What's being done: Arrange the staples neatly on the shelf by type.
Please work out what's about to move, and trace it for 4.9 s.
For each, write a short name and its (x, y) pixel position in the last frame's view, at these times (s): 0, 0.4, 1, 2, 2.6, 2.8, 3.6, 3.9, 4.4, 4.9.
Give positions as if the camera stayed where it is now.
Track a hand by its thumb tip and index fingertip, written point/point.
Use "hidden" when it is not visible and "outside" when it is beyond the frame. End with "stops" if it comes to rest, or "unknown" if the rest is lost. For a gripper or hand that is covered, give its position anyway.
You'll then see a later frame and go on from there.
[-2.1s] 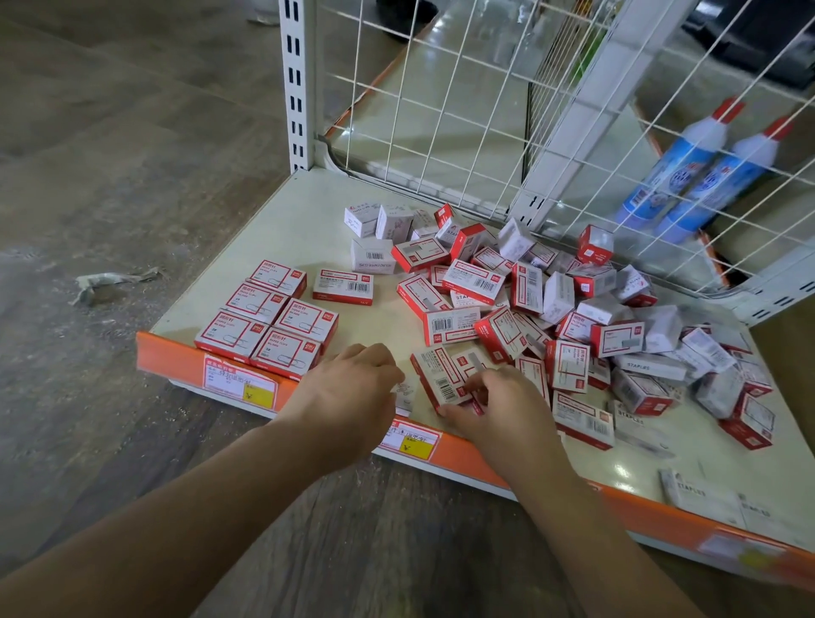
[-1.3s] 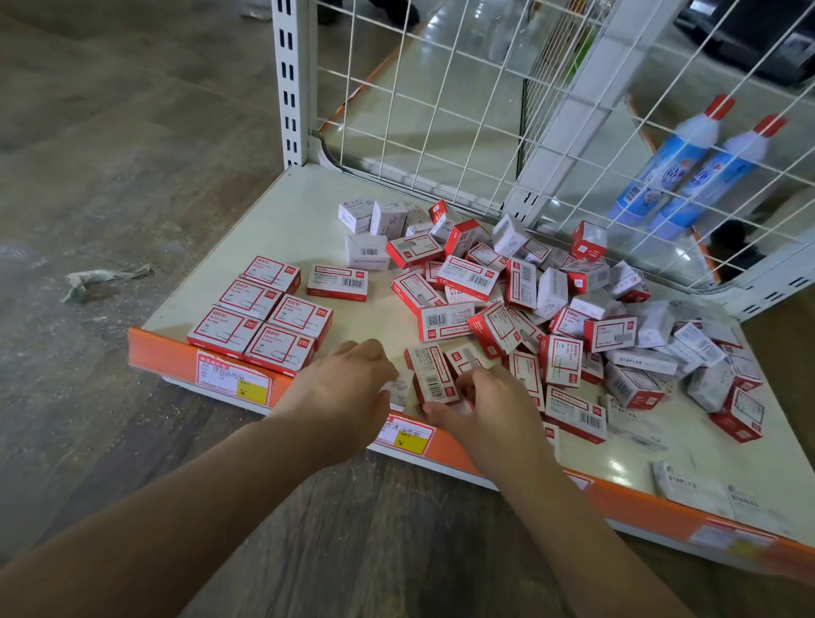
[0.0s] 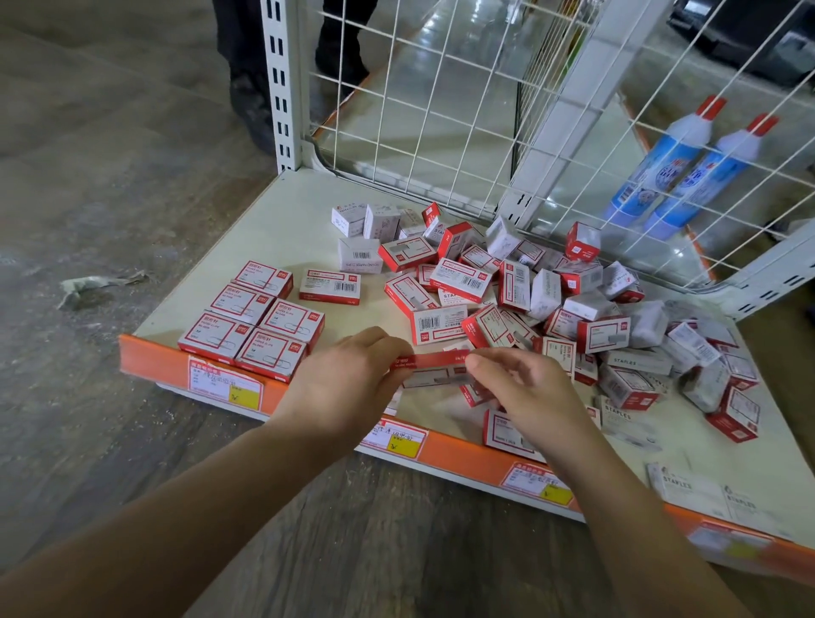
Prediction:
red and white staple box: (434, 368) (422, 372) (439, 361) (464, 362) (579, 418) (596, 439) (588, 457) stops
left hand: (410, 359)/(414, 346) (397, 360)/(398, 360) (403, 353)/(398, 333) (414, 364)/(410, 332) (516, 423)/(515, 386) (535, 447)/(542, 405) (552, 453)/(556, 420) (552, 452)/(557, 422) (532, 435)/(538, 402) (530, 439)/(534, 403)
right hand: (466, 352)/(461, 351) (450, 380)/(445, 329) (442, 387)/(458, 347) (478, 390)/(486, 346) (587, 444)/(593, 403) (611, 464)/(610, 413) (600, 449)/(588, 424) (595, 446)/(591, 413) (575, 425)/(573, 392) (572, 421)/(565, 390)

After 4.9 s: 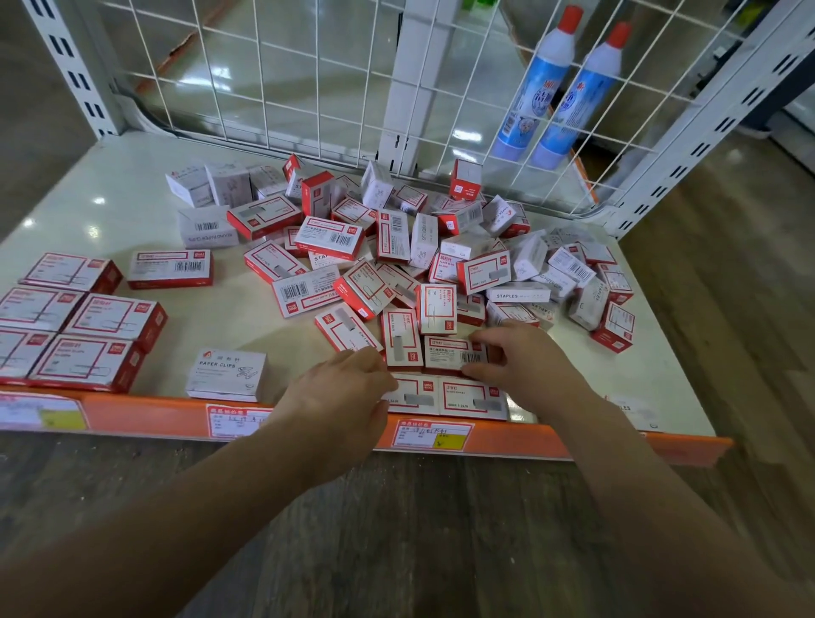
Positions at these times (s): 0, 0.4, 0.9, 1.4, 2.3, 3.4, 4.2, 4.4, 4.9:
red and white staple box: (456, 353) (459, 351) (425, 354) (399, 376) (391, 341) (431, 354) (479, 371) (477, 370) (477, 360)
left hand: (408, 394)/(415, 356) (407, 385)/(417, 347) (405, 364)/(407, 297) (375, 353)/(367, 354) (362, 347)/(371, 325) (393, 362)/(389, 334) (445, 404)/(452, 366) stops
right hand: (458, 366)/(452, 336) (458, 363)/(461, 322) (431, 366)/(435, 327) (414, 384)/(411, 338) (420, 336)/(418, 310) (453, 371)/(439, 328) (496, 381)/(493, 342) (495, 375)/(488, 340) (495, 364)/(487, 331)

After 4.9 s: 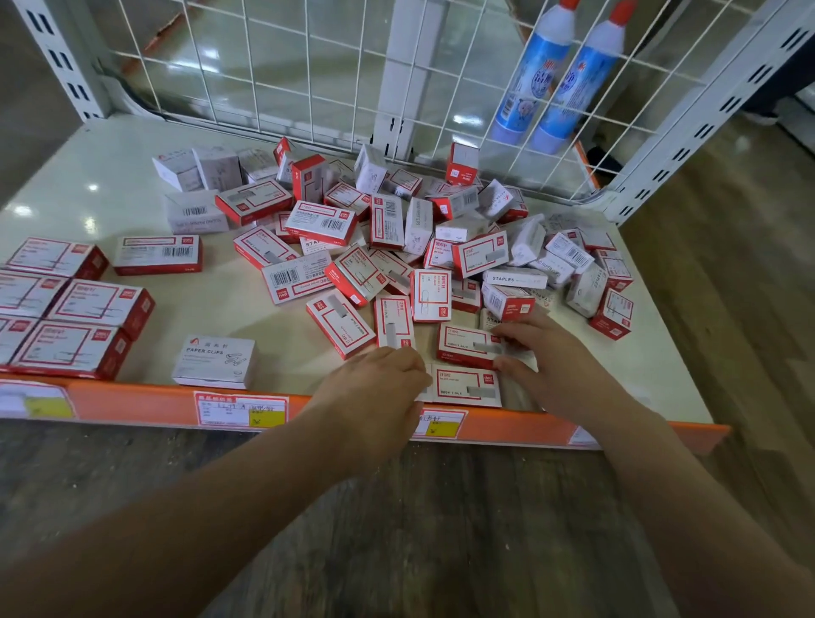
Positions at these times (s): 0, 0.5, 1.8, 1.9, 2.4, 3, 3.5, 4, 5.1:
red and white staple box: (471, 347) (465, 348) (451, 349) stops
red and white staple box: (395, 321) (395, 321) (395, 321) (395, 321) (390, 322) (395, 317) (386, 322) (370, 327) (398, 332)
left hand: (437, 394)/(449, 358) (433, 400)/(451, 358) (399, 367)/(407, 331) (384, 361)/(390, 321) (354, 360)/(362, 317) (349, 351)/(354, 312) (345, 326)/(347, 290) (334, 314)/(338, 307) (354, 336)/(353, 305)
right hand: (490, 351)/(482, 318) (482, 352)/(474, 316) (439, 336)/(440, 318) (417, 336)/(427, 325) (369, 339)/(407, 328) (382, 325)/(410, 333) (390, 335)/(397, 305) (396, 348)/(389, 290) (420, 350)/(413, 299)

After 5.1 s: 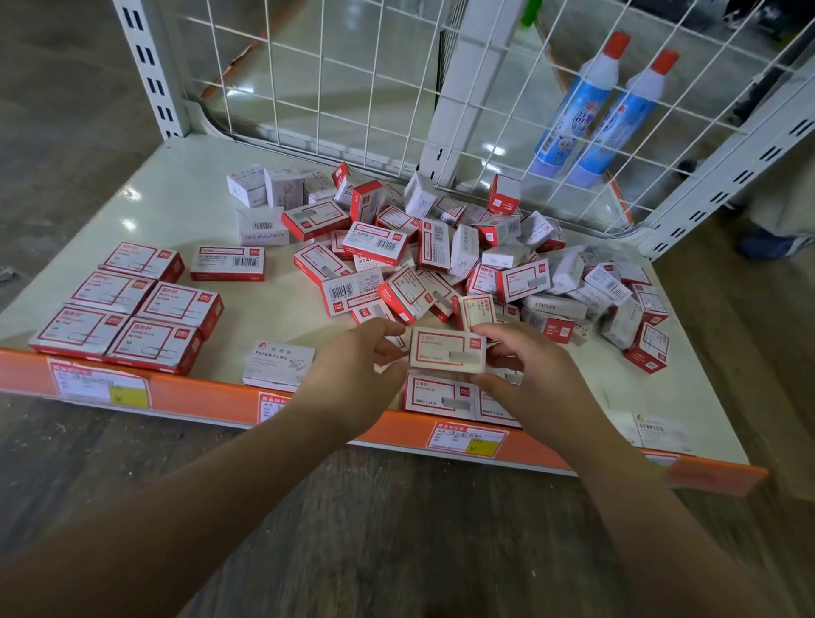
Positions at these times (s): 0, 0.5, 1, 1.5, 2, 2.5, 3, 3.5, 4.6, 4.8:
small red and white box: (476, 312) (476, 312) (476, 312) (476, 312) (476, 312) (476, 312) (478, 318) (476, 314) (372, 336) (358, 332)
left hand: (408, 351)/(407, 322) (415, 361)/(423, 322) (430, 359)/(442, 320) (434, 362)/(441, 326) (440, 363)/(448, 335) (437, 363)/(446, 331) (416, 359)/(427, 332) (394, 355)/(402, 336) (357, 337)/(359, 317) (346, 336)/(343, 312)
right hand: (468, 369)/(463, 320) (473, 371)/(467, 332) (462, 376)/(459, 330) (473, 367)/(466, 337) (491, 368)/(489, 343) (488, 361)/(487, 339) (460, 334)/(492, 318) (473, 326)/(478, 315) (394, 351)/(388, 293) (382, 349)/(375, 294)

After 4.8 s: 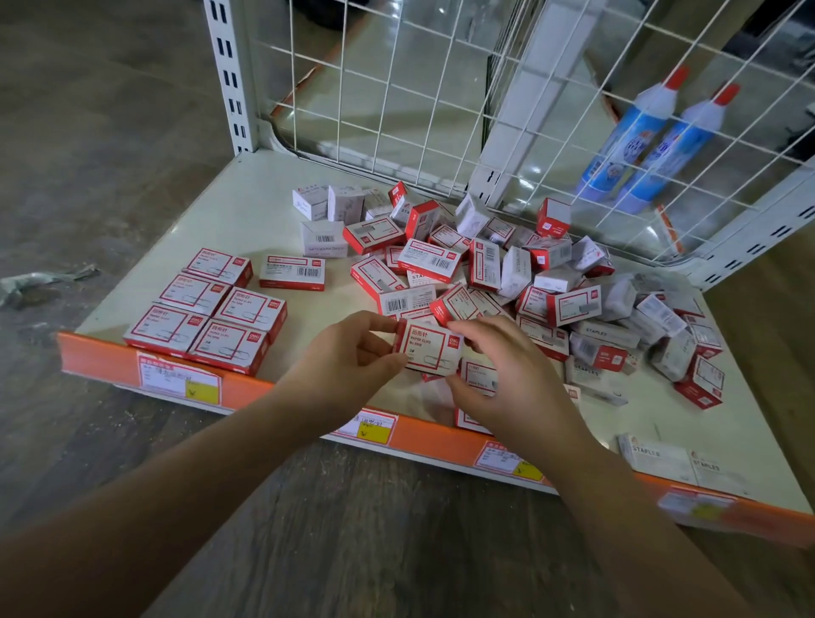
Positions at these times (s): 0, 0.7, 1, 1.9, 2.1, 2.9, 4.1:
small red and white box: (429, 348) (358, 298) (327, 290) (271, 274) (263, 271) (261, 276) (268, 279)
red and white staple box with barcode: (293, 271) (293, 271) (293, 271) (284, 246) stops
left hand: (408, 350)/(406, 327) (255, 305)/(260, 275) (232, 292)/(236, 257) (235, 281)/(234, 270) (237, 282)/(234, 267) (239, 282)/(217, 253) (264, 288)/(263, 257)
right hand: (441, 365)/(437, 311) (370, 308)/(374, 262) (337, 295)/(342, 270) (284, 278)/(282, 252) (276, 280)/(267, 260) (265, 274)/(262, 246) (330, 277)/(312, 251)

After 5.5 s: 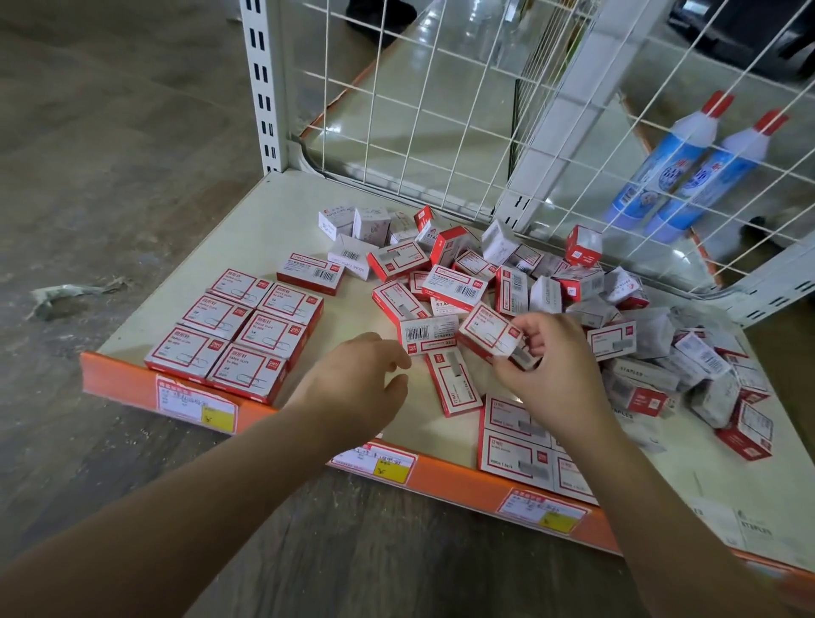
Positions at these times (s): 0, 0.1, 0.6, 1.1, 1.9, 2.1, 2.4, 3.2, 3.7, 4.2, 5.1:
small red and white box: (490, 331) (480, 333) (431, 350) (407, 353) (360, 313) (349, 290) (322, 277) (299, 267) (281, 261) (260, 262) (254, 261)
red and white staple box with barcode: (311, 273) (311, 273) (311, 273) (311, 273) (311, 273) (311, 273) (311, 273) (298, 249) (297, 235) stops
left hand: (408, 362)/(414, 347) (404, 357)/(410, 339) (407, 352)/(407, 320) (376, 348)/(380, 318) (297, 317)/(301, 284) (275, 305)/(276, 267) (269, 284)/(277, 267) (263, 284)/(276, 267) (259, 290)/(270, 281) (262, 314)/(263, 315) (262, 289)/(270, 274)
right hand: (488, 354)/(504, 321) (480, 353)/(494, 313) (436, 376)/(442, 319) (412, 382)/(421, 324) (373, 326)/(383, 286) (360, 293)/(371, 268) (338, 272)/(348, 256) (316, 262)/(329, 254) (292, 265)/(302, 249) (285, 264)/(277, 240) (300, 250)/(289, 232)

